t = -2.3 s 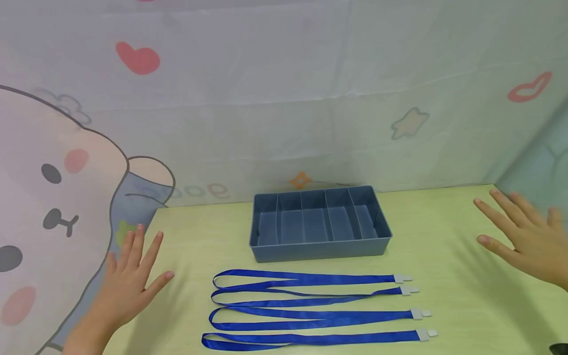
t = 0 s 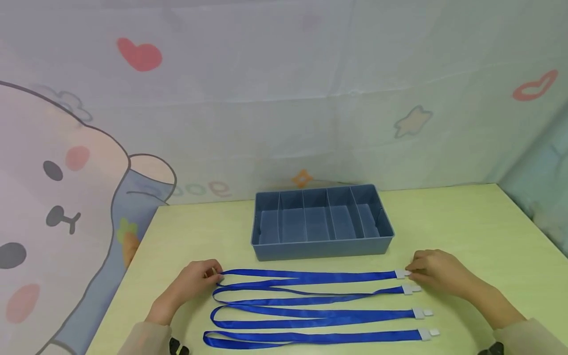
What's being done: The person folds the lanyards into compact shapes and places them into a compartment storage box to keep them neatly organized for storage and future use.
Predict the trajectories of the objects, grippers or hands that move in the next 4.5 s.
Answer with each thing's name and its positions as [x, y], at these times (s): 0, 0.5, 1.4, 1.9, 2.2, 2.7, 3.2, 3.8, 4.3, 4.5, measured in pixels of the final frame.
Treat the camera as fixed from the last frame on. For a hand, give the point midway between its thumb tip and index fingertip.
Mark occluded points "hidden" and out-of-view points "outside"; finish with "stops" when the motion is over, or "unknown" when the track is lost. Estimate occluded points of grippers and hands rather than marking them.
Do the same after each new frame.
blue lanyard with white clip: [312, 277] [314, 275] [321, 259] [322, 258] [322, 258] [323, 255] [322, 255] [323, 253] [326, 252] [327, 250]
left hand: [225, 270] [224, 268] [222, 262] [224, 260] [224, 260] [224, 261] [223, 255] [222, 255] stops
right hand: [399, 268] [401, 267] [414, 250] [420, 245] [421, 244] [421, 242] [421, 242] [423, 237] [428, 236] [431, 236]

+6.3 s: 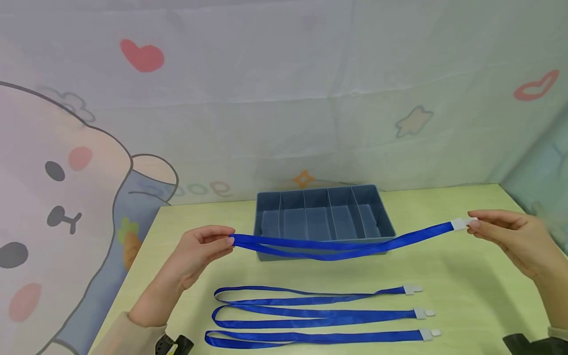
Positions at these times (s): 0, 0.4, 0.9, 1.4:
blue lanyard with white clip: [346, 250] [350, 258] stops
left hand: [237, 233] [248, 231] [266, 220] [280, 219]
right hand: [459, 217] [454, 216] [438, 212] [428, 214]

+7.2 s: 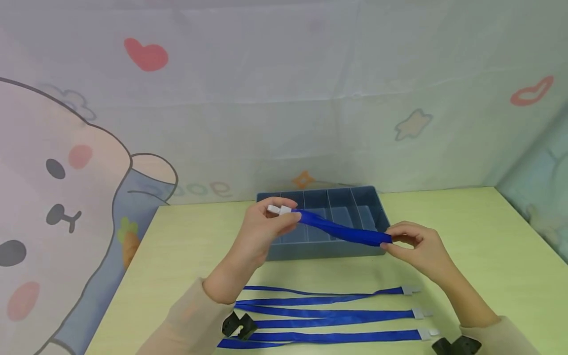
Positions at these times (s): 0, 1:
blue lanyard with white clip: [335, 230] [348, 233]
left hand: [295, 210] [293, 222]
right hand: [376, 239] [400, 236]

